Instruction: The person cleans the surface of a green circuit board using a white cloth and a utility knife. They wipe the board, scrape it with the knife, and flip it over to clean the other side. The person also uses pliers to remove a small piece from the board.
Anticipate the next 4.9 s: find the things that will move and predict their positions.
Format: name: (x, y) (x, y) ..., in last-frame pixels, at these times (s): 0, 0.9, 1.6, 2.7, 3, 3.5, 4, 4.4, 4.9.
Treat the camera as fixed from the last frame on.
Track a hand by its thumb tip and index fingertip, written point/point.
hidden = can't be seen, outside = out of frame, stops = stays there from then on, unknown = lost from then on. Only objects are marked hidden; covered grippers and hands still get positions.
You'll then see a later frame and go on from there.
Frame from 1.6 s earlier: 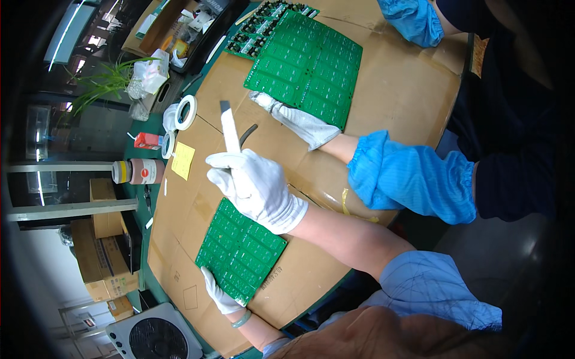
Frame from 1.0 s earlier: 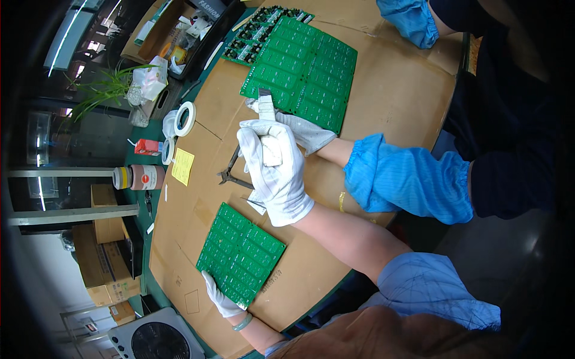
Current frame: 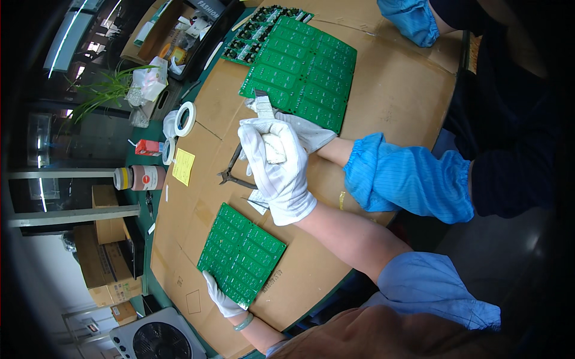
green circuit board: (241, 255) (251, 278) (267, 272) (272, 266) (272, 267) (271, 267) (268, 269) (267, 269) (262, 275)
white-wrapped utility knife: (266, 117) (221, 172) hidden hidden hidden hidden hidden hidden (216, 178)
left hand: (205, 273)/(214, 255) (251, 306)/(237, 293) (264, 302)/(267, 294) (265, 301)/(268, 293) (266, 301)/(268, 293) (264, 302)/(267, 294) (262, 303)/(266, 294) (260, 303)/(266, 294) (245, 308)/(243, 292)
right hand: (244, 136)/(247, 130) (226, 162)/(220, 167) (220, 186)/(223, 191) (216, 189)/(217, 193) (213, 189)/(216, 195) (212, 187)/(218, 196) (214, 184)/(218, 196) (216, 181)/(215, 187) (223, 168)/(217, 175)

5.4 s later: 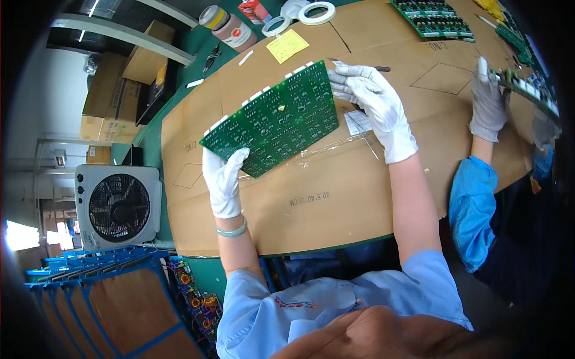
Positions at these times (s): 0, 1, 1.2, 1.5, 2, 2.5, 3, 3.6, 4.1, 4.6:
green circuit board: (274, 121) (287, 99) (302, 68) (316, 58) (327, 51) (333, 46) (338, 44) (332, 49) (334, 48) (337, 47)
left hand: (246, 150)/(222, 124) (277, 150)/(290, 140) (276, 136)/(304, 127) (281, 121)/(304, 113) (292, 112)/(312, 106) (293, 107)/(314, 103) (295, 104)/(321, 99) (297, 106)/(323, 100) (299, 106)/(324, 100) (294, 107)/(329, 101)
right hand: (354, 80)/(342, 69) (379, 68)/(363, 62) (389, 69)/(381, 55) (395, 64)/(391, 52) (403, 65)/(394, 50) (410, 61)/(404, 50) (412, 60)/(409, 50) (408, 62)/(407, 54) (409, 61)/(410, 56) (413, 62)/(411, 52)

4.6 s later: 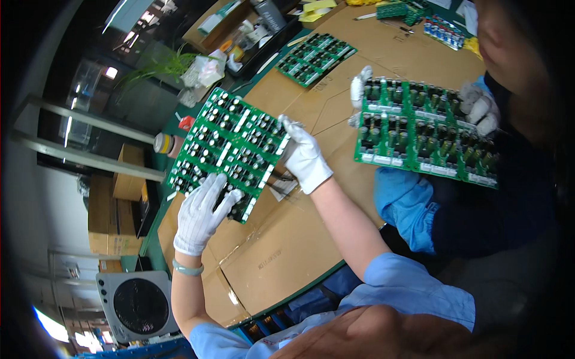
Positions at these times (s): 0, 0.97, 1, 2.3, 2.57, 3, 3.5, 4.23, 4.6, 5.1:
green circuit board: (228, 153) (227, 155) (228, 155) (224, 177) (227, 196) (218, 218) (238, 217) (233, 214) stops
white-wrapped utility knife: hidden hidden hidden hidden hidden hidden hidden (231, 195) (245, 200) (241, 189)
left hand: (220, 204)/(237, 192) (226, 207)/(237, 194) (227, 207)/(237, 194) (234, 223)/(241, 213) (242, 233)/(243, 225) (207, 238)/(202, 227) (217, 236)/(216, 225) (224, 234)/(217, 226) stops
right hand: (290, 124)/(286, 117) (289, 124)/(287, 117) (289, 124)/(287, 117) (277, 136)/(271, 129) (270, 145)/(264, 142) (279, 140)/(268, 141) (265, 148)/(266, 142) (239, 205)/(233, 195) (250, 192)/(254, 202) (252, 181)/(248, 189)

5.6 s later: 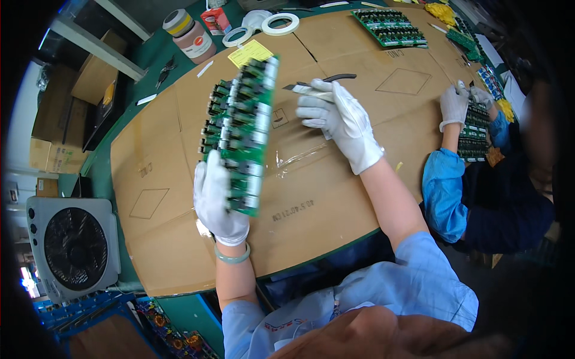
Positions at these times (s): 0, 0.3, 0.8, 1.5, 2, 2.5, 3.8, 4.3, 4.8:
green circuit board: (239, 135) (272, 135) (268, 125) (268, 125) (269, 125) (271, 124) (232, 147) (267, 153) (267, 150)
white-wrapped utility knife: (316, 92) hidden hidden hidden hidden hidden (331, 89) hidden hidden
left hand: (235, 179)/(221, 163) (270, 183)/(283, 169) (273, 182)/(290, 176) (269, 181)/(289, 175) (270, 182)/(285, 174) (270, 185)/(281, 175) (205, 169)/(198, 149) (223, 166)/(226, 151) (218, 159)/(226, 145)
right hand: (341, 83)/(315, 84) (336, 87)/(317, 85) (336, 91)/(324, 81) (335, 90)/(324, 84) (336, 91)/(325, 84) (339, 94)/(329, 83) (346, 85)/(323, 86) (326, 101)/(323, 95) (325, 104)/(324, 97)

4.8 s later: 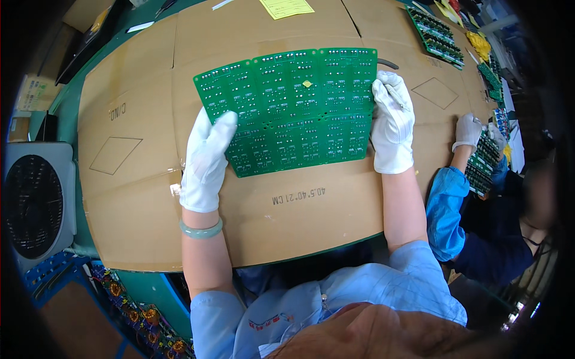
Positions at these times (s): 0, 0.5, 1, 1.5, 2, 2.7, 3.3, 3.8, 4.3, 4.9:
green circuit board: (292, 114) (296, 117) (298, 131) (296, 130) (297, 129) (301, 132) (309, 131) (265, 120) (266, 121) (261, 121)
white-wrapped utility knife: hidden hidden (397, 101) (397, 100) (395, 100) (397, 99) (466, 105) (513, 117) (498, 117) (494, 114)
left hand: (225, 109)/(236, 94) (211, 107)/(222, 93) (202, 111)/(226, 100) (199, 110)/(225, 99) (207, 118)/(220, 99) (194, 112)/(226, 97) (208, 119)/(224, 98) (201, 111)/(216, 92) (200, 114)/(215, 96) (201, 117)/(209, 98)
right hand: (376, 85)/(376, 77) (380, 89)/(380, 83) (383, 90)/(378, 90) (376, 92)/(375, 86) (376, 92)/(376, 85) (377, 90)/(374, 83) (367, 87)/(369, 76) (523, 130)/(513, 111) (507, 117)/(499, 105) (503, 115)/(495, 105)

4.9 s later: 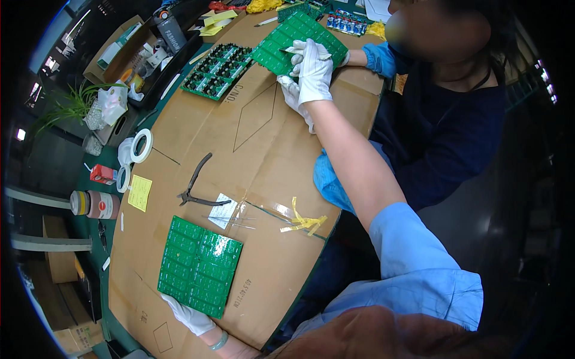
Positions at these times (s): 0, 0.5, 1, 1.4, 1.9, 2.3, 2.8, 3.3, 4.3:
green circuit board: (199, 265) (199, 265) (199, 266) (196, 266) (192, 275) (194, 273) (201, 268) (198, 270) (198, 272)
white-wrapped utility knife: (303, 52) (302, 55) (210, 119) (212, 183) (189, 209) (192, 212) (189, 206) (192, 209) (192, 242)
right hand: (308, 39)/(293, 45) (311, 42)/(293, 46) (197, 134)/(202, 116) (206, 177)/(205, 179) (189, 215)/(181, 200) (196, 223)/(175, 211) (197, 212)/(176, 196) (201, 215)/(178, 197) (196, 245)/(179, 237)

